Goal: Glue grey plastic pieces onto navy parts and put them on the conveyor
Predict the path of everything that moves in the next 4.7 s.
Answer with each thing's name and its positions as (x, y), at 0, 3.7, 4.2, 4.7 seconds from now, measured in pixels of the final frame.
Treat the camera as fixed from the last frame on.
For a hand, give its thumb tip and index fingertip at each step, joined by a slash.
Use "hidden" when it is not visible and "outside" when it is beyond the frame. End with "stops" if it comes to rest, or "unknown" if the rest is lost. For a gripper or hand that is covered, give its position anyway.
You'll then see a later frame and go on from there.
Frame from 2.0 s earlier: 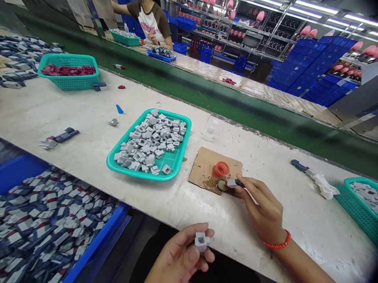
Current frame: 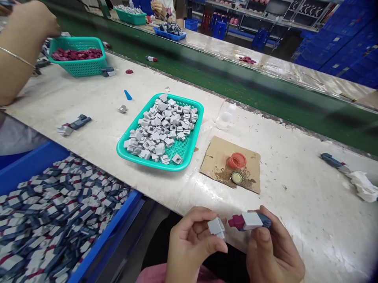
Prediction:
navy part with grey and red tip: hidden (205, 78) (259, 68) (342, 184)
right hand: (253, 224)/(257, 213) (203, 78)/(204, 75) (266, 64)/(253, 67) (332, 186)/(315, 178)

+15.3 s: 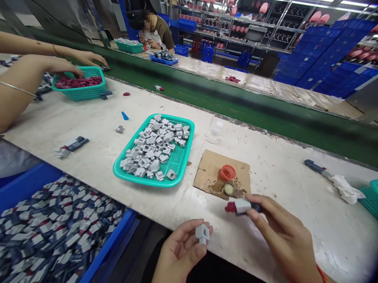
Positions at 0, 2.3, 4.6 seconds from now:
navy part with grey and red tip: (159, 88) (190, 100) (246, 203)
right hand: (250, 211)/(245, 200) (188, 95)/(188, 92) (250, 206)/(251, 197)

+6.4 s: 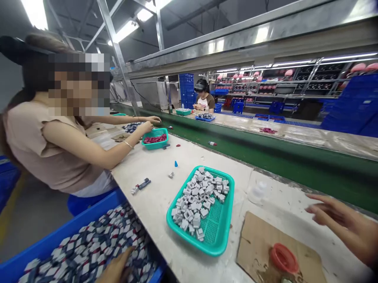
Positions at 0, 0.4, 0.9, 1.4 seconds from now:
navy part with grey and red tip: (213, 144) (213, 144) (237, 144) (266, 143)
right hand: (302, 201)/(299, 194) (254, 159)/(252, 158) (218, 148)/(218, 146) (258, 150)/(257, 153)

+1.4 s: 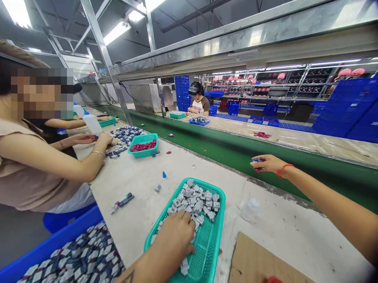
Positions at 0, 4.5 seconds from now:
left hand: (194, 250)/(195, 234) (193, 233)/(203, 229)
right hand: (251, 159)/(250, 162) (295, 199)/(290, 188)

